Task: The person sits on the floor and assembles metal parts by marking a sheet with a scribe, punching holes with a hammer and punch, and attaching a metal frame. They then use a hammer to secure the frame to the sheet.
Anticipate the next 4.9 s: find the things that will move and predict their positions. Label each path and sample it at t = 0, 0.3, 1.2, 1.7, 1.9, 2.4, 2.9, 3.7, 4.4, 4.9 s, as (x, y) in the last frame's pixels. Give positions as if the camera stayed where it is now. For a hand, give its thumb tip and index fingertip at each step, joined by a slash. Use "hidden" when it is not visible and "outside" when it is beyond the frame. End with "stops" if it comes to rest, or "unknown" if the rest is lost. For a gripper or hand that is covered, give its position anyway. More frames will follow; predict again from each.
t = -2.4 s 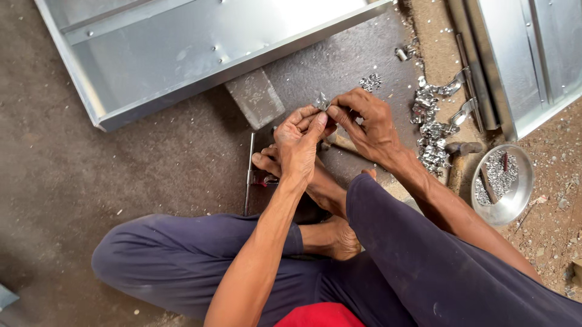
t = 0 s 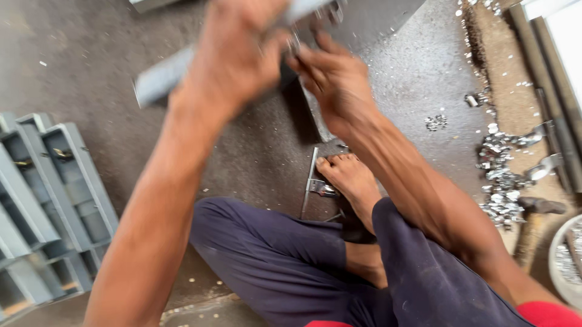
riveted sheet-metal door panel: (186, 65) (334, 82) (330, 89) (338, 92) (335, 85) (343, 94) (340, 90) (336, 52) (351, 67) (350, 76)
wooden-handled ball-peen hammer: (399, 173) (399, 173) (399, 173) (425, 184) (426, 181) (389, 135) (379, 156) hidden hidden (426, 176)
rectangular steel anvil block: (314, 114) hidden hidden hidden hidden hidden hidden (346, 126) (334, 157) (334, 157)
right hand: (307, 49)/(316, 34) (357, 102)/(356, 114) (379, 142)/(389, 134) (451, 213)/(458, 202) (450, 208)/(445, 198) (369, 169)/(374, 175) (335, 168)/(336, 164) (328, 138)/(326, 107) (348, 126)/(347, 109) (447, 198)/(453, 188)

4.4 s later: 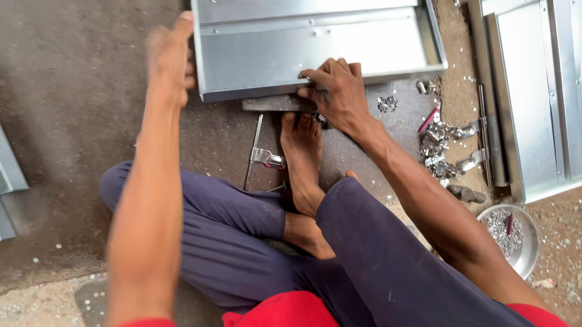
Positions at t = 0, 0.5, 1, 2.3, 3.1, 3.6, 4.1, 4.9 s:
riveted sheet-metal door panel: (314, 32) (311, 43) (317, 40) (270, 37) (355, 50) (335, 61) (330, 46) (325, 69)
wooden-handled ball-peen hammer: hidden (373, 152) (408, 87) (387, 178) stops
steel latch bolt with hasp: (256, 154) (256, 154) (256, 154) (256, 154) (252, 155) (303, 157) (284, 158) (278, 173)
small shiny latch catch: hidden hidden hidden hidden hidden hidden (261, 39) (273, 51)
small shiny bolt guide bracket: (320, 119) (320, 119) (320, 119) (320, 119) (320, 119) hidden hidden (327, 158)
left hand: (196, 20)/(185, 37) (243, 71)/(226, 70) (245, 69)/(216, 62) (267, 16)/(251, 20) (274, 136)/(271, 125) (316, 137)/(313, 124) (300, 144)/(299, 137) (311, 166)/(321, 144)
right hand: (302, 93)/(303, 75) (389, 180)/(396, 172) (322, 134)/(330, 140) (349, 158)/(351, 130) (425, 74)/(408, 71) (389, 104)/(373, 104) (376, 110)/(362, 113) (335, 155)/(326, 146)

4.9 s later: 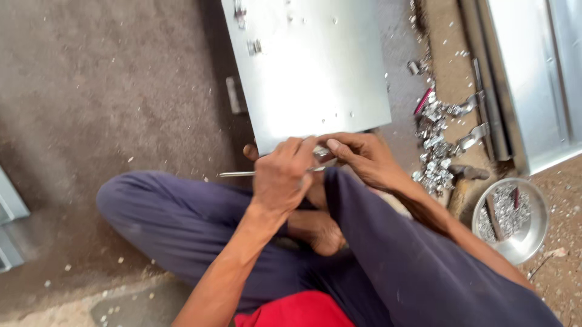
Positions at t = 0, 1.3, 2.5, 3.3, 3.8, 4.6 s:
riveted sheet-metal door panel: (309, 59) (309, 65) (256, 71) stops
steel latch bolt with hasp: (273, 172) (252, 164) (221, 108) (247, 53) (213, 59) (212, 63)
small shiny latch catch: (254, 47) (257, 48) (218, 97) (218, 97) hidden hidden
small shiny bolt guide bracket: (321, 151) (261, 125) (279, 104) (291, 39) (241, 48) (243, 55)
left hand: (305, 160)/(314, 137) (254, 124)/(252, 116) (279, 106)/(280, 96) (284, 36)/(286, 27) (236, 55)/(229, 44) (238, 55)/(233, 51)
right hand: (329, 146)/(319, 138) (369, 104)/(387, 90) (398, 88)/(395, 85) (386, 59)/(389, 61) (239, 28)/(242, 26) (241, 37)/(244, 37)

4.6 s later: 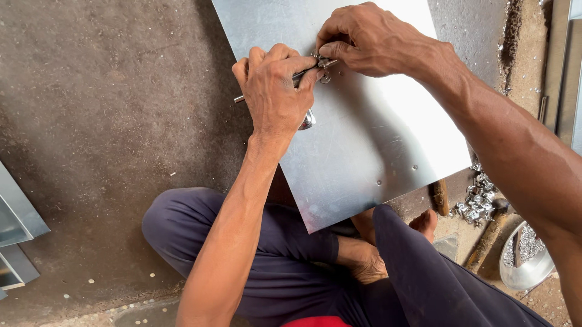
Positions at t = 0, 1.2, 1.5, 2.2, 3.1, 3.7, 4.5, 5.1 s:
riveted sheet-metal door panel: (350, 100) (350, 100) (350, 100) (350, 100) (350, 100) (350, 100) (350, 100) (347, 78)
steel latch bolt with hasp: (293, 78) (296, 79) (299, 80) (296, 84) (296, 83) (299, 79) (300, 73) (307, 49)
left hand: (320, 70)/(316, 65) (327, 69)/(320, 66) (321, 72)/(317, 70) (326, 76)/(320, 76) (324, 75)/(319, 74) (325, 72)/(324, 62) (325, 62)/(325, 58) (326, 140)/(288, 80)
right hand: (326, 49)/(325, 45) (323, 57)/(329, 42) (325, 55)/(331, 40) (331, 59)/(329, 55) (327, 55)/(329, 55) (348, 67)/(354, 59) (345, 67)/(363, 36) (358, 64)/(351, 43)

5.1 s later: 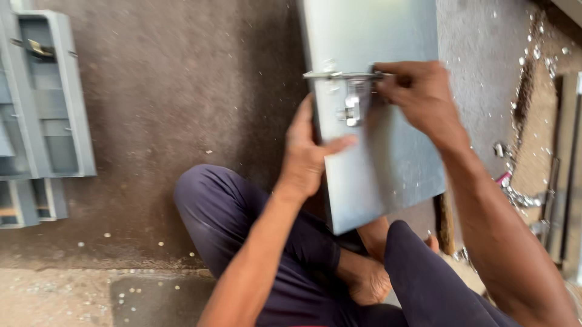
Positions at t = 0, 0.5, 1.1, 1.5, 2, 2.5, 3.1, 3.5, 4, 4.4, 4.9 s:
riveted sheet-metal door panel: (377, 100) (538, 91) (381, 84) (367, 82) (326, 29) (332, 53) (326, 83) (329, 84) (330, 86) (328, 81) (331, 85)
wooden-handled ball-peen hammer: (445, 218) (445, 218) (445, 218) (445, 218) (445, 218) (458, 219) (474, 221) (413, 134) (410, 122) (431, 125) (521, 110)
steel latch bolt with hasp: (347, 76) (366, 111) (392, 157) (386, 149) (336, 93) (351, 137) (364, 174) (361, 164) (358, 165) (359, 170) (360, 176)
left hand: (353, 140)/(330, 91) outside (345, 177)/(354, 166) (328, 113)/(347, 104) (297, 43)/(316, 35) (311, 82)/(331, 75) (324, 121)/(341, 116) (323, 111)/(339, 107) (321, 111)/(335, 108) (322, 109)/(336, 106) (329, 119)/(343, 118)
right hand: (388, 95)/(385, 77) (365, 161)/(365, 136) (389, 128)/(365, 115) (423, 114)/(376, 102) (344, 147)/(378, 106) (408, 129)/(417, 115) (473, 258)/(469, 251) (418, 184)/(411, 198) (425, 166)/(418, 183) (427, 179)/(424, 189) (449, 174)/(465, 163)

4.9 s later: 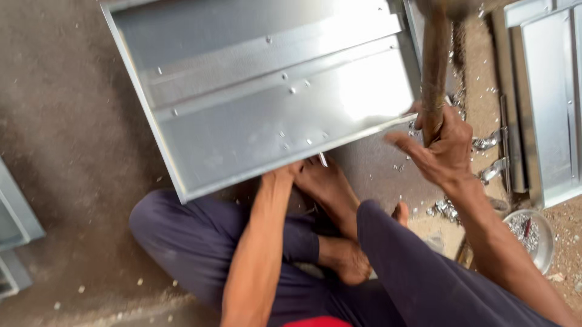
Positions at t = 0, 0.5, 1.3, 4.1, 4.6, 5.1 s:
riveted sheet-metal door panel: (268, 77) (312, 65) (318, 66) hidden hidden hidden
plain sheet-metal door panel: (555, 104) (555, 104) (555, 104) (555, 104) outside (413, 17)
wooden-handled ball-peen hammer: (435, 68) (443, 64) (387, 96) (371, 147) stops
rectangular steel anvil block: hidden hidden hidden (270, 85) (285, 34) (313, 118)
steel latch bolt with hasp: (323, 159) (349, 147) (347, 141) hidden hidden hidden
left hand: (277, 111)/(290, 106) (301, 112)/(318, 105) (298, 125)/(339, 98) unknown
right hand: (397, 140)/(410, 125) (409, 120)/(425, 117) (389, 147)/(385, 160) (518, 142)/(541, 137) (302, 177)/(308, 178) (386, 79)/(399, 88)

